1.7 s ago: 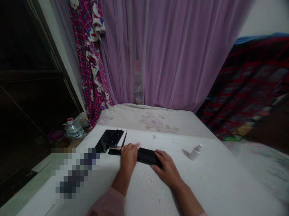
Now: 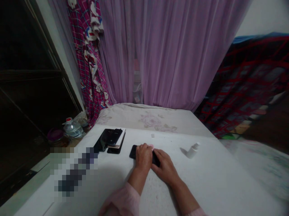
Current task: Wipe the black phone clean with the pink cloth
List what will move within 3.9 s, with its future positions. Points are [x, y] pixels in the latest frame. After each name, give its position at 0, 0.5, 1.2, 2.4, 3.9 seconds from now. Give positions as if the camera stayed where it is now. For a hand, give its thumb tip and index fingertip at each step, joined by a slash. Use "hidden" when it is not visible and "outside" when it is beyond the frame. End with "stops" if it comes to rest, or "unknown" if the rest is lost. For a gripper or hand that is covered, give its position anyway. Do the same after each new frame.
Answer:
pink cloth: [151, 146] [139, 142] [146, 149] [142, 150] [140, 150]
left hand: [151, 149]/[152, 149] [138, 144]/[141, 143] [145, 152]/[148, 150] [140, 153]/[143, 151] [140, 152]/[142, 152]

